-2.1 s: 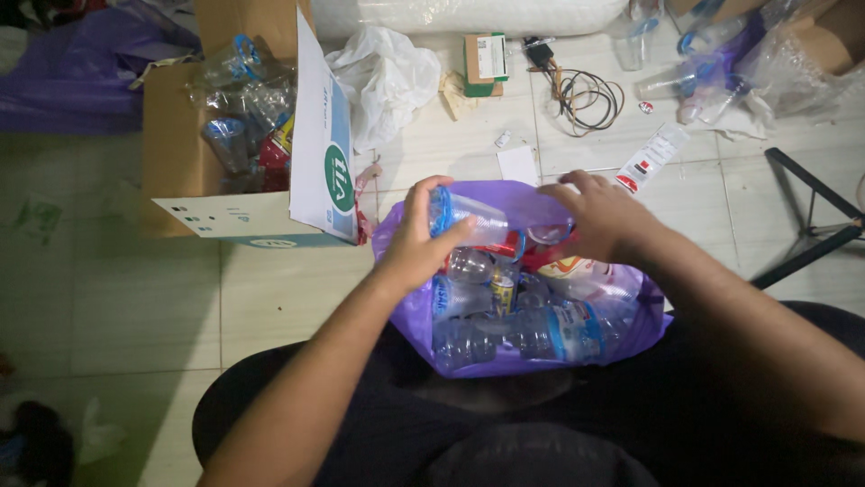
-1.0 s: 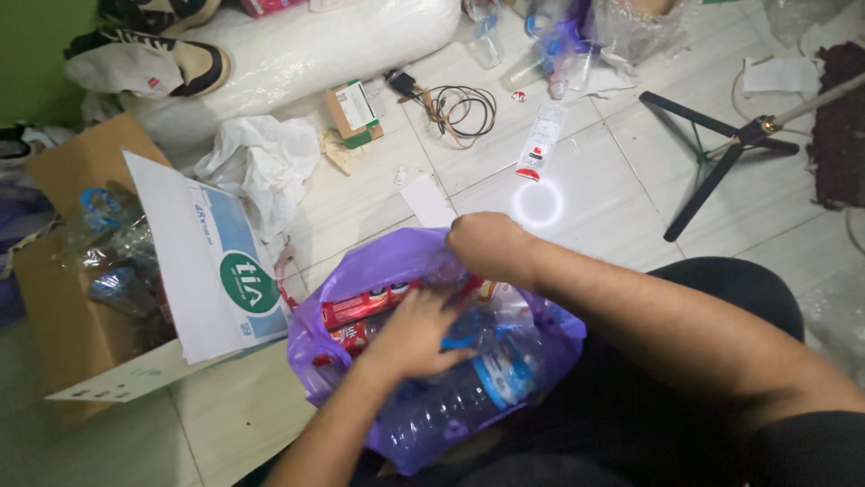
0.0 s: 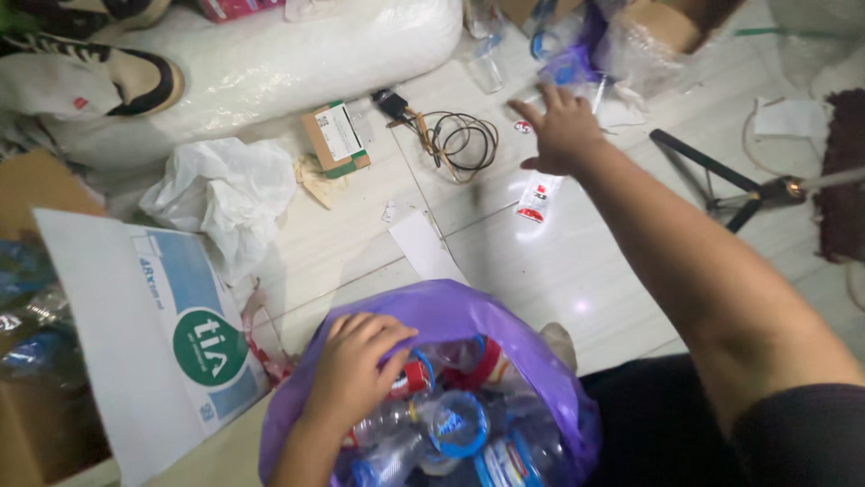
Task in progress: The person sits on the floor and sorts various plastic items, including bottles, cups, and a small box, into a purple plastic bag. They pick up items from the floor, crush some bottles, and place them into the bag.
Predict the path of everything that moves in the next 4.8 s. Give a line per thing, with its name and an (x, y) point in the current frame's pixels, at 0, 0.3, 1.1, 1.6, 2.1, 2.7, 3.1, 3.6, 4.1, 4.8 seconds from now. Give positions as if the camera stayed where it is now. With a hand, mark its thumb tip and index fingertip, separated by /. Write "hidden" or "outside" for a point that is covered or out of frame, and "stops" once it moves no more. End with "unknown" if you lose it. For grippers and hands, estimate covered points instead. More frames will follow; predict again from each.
clear plastic cup with blue lid: (551, 76) (544, 86) (527, 108) (481, 93) (409, 387) (410, 395) (434, 458) (426, 462) hidden hidden
purple plastic bag: (430, 399) (430, 374) (424, 374) (429, 433) outside outside (451, 447) (445, 461) (467, 435) (484, 364)
left hand: (406, 351)/(409, 335) (399, 356)/(403, 335) (385, 340)/(387, 323) (383, 339)/(367, 304) (404, 394)/(373, 360) (420, 404)/(381, 353) (373, 345)/(381, 339) (394, 360)/(398, 350) (463, 237)/(465, 193) (509, 152)/(513, 93)
right hand: (524, 167)/(511, 99) (531, 137)/(515, 76) (546, 105)/(532, 85) (492, 124)/(484, 68) (427, 403)/(393, 350) (441, 424)/(394, 367) (469, 465)/(422, 435) (459, 456)/(417, 423) (537, 390)/(514, 367) (557, 412)/(548, 406)

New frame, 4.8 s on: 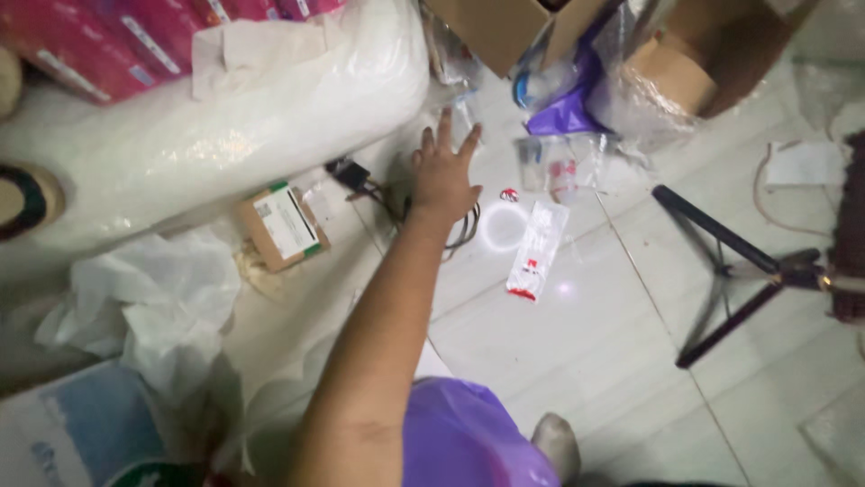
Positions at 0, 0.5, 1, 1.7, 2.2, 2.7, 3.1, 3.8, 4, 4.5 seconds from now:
clear plastic cup with blue film lid: (464, 119) (458, 120) (443, 125) outside outside outside outside outside outside outside
purple plastic bag: (466, 440) hidden hidden outside outside stops
left hand: (481, 190)/(481, 122) (465, 161)/(472, 119) (451, 164)/(456, 106) outside outside outside outside outside outside outside

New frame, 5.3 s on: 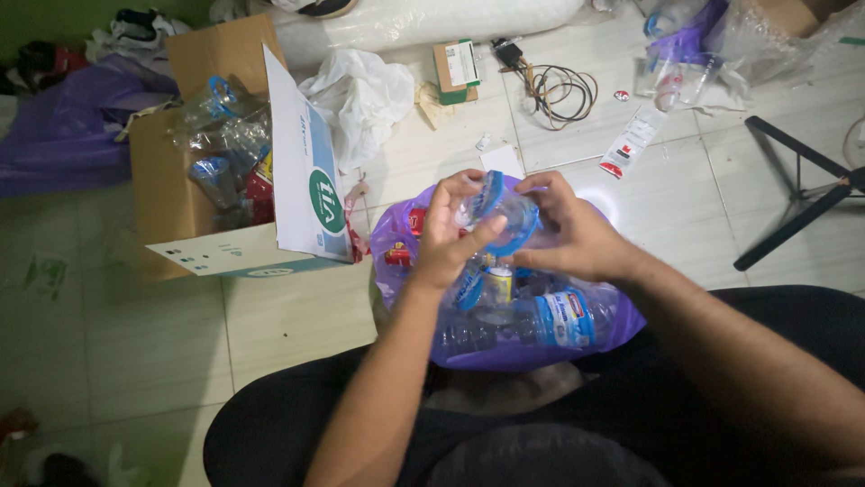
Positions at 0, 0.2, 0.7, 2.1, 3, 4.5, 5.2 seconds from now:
clear plastic cup with blue rim: (522, 227) (525, 236) (512, 240) (528, 281) stops
clear plastic cup with blue film lid: (482, 204) (483, 228) (491, 234) (486, 230) (476, 221) (498, 251) (504, 228)
left hand: (496, 224)/(475, 188) (465, 193)/(468, 174) (485, 202)/(486, 190) (500, 258)/(485, 182) (498, 236)/(473, 189) (515, 275)/(509, 226) (506, 244)/(499, 240)
right hand: (515, 262)/(516, 190) (513, 267)/(505, 201) (507, 269)/(493, 196) (505, 252)/(493, 201) (499, 248)/(482, 230) (512, 263)/(495, 251) (522, 238)/(504, 227)

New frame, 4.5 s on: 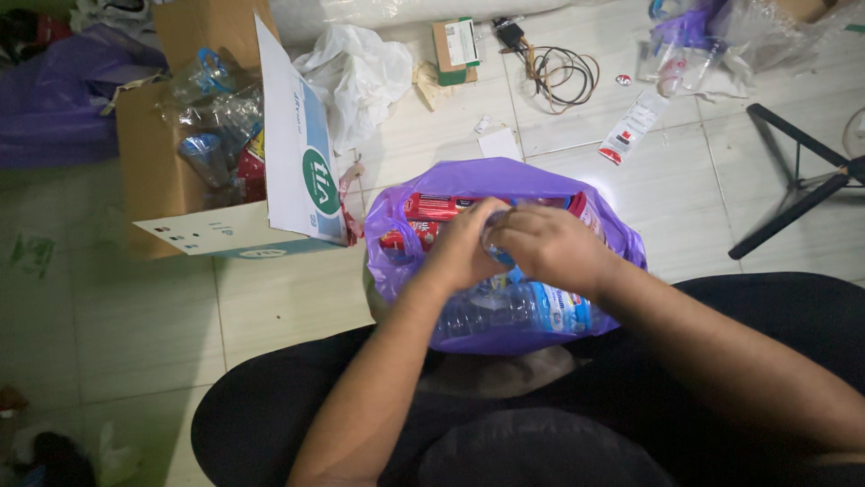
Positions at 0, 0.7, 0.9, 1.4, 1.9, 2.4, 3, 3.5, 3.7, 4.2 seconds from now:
clear plastic cup with blue film lid: (497, 238) (504, 214) (506, 215) (505, 209) (505, 197) (511, 198) (517, 214) (521, 201) (518, 203) (526, 216)
left hand: (514, 263)/(509, 213) (506, 231)/(498, 227) (506, 231)/(497, 225) (513, 220)/(496, 223) (503, 208)/(493, 212) (511, 208)/(504, 216) (510, 209)/(493, 216) (511, 209)/(499, 216) stops
right hand: (512, 250)/(495, 238) (523, 224)/(505, 213) (525, 218)/(508, 211) (530, 198)/(522, 193) (514, 214)/(498, 197) (526, 193)/(514, 190) (527, 207)/(508, 197) (534, 210)/(514, 191) (531, 205)/(515, 192) (531, 203)/(519, 197)

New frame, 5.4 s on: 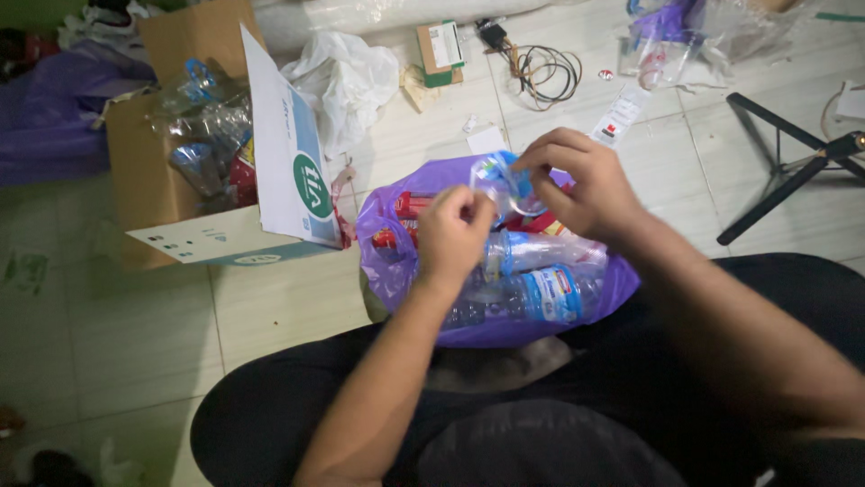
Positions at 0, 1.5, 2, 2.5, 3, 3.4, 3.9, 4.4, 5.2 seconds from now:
clear plastic cup with blue film lid: (501, 189) (514, 223) (504, 208) (496, 201) (485, 237) (468, 256) (440, 266) (462, 258) (462, 258)
purple plastic bag: (496, 253) (496, 253) (496, 253) (496, 253) (496, 253) (511, 267) (504, 273) (504, 254) (517, 176)
left hand: (484, 197)/(474, 208) (502, 227)/(486, 224) (508, 238)/(482, 183) (505, 232)/(491, 190) (485, 276)/(485, 213) (433, 240)/(441, 203) (416, 210)/(424, 203) (464, 186)/(463, 174) (521, 197)/(510, 163)
right hand: (533, 183)/(518, 173) (517, 203)/(506, 200) (519, 181)/(511, 175) (518, 172)/(512, 165) (499, 267)/(473, 217) (478, 281)/(459, 237) (435, 271)/(447, 246) (488, 207)/(477, 189) (639, 77)/(673, 27)

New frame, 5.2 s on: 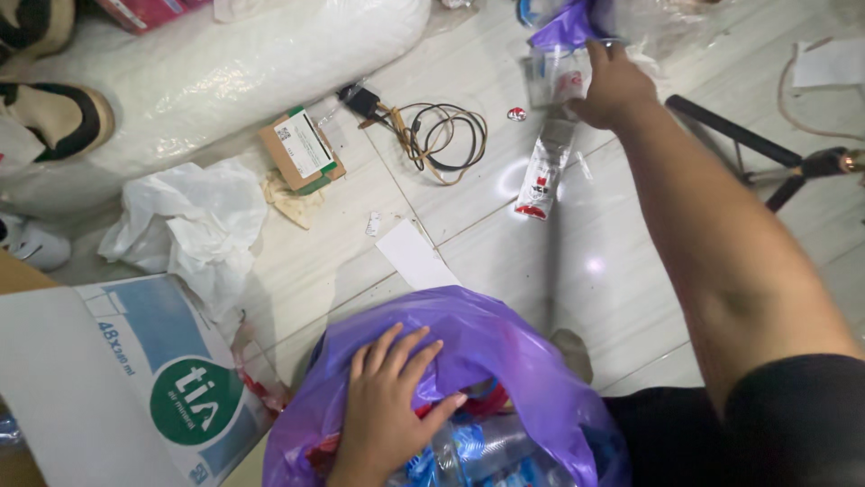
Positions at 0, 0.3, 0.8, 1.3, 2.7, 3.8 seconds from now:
small bottle with red print: (570, 88) (570, 88) (570, 96) (617, 47) (455, 448) hidden
purple plastic bag: (446, 403) (446, 396) (442, 409) outside outside outside
left hand: (461, 398)/(436, 343) (458, 397)/(435, 345) (443, 390)/(434, 348) (386, 399)/(393, 364) (323, 403)/(319, 398) (466, 295)/(456, 264)
right hand: (570, 110)/(595, 38) (559, 115)/(582, 53) (572, 111)/(580, 75) (607, 86)/(637, 27) outside/(441, 460) (528, 475)/(519, 468)

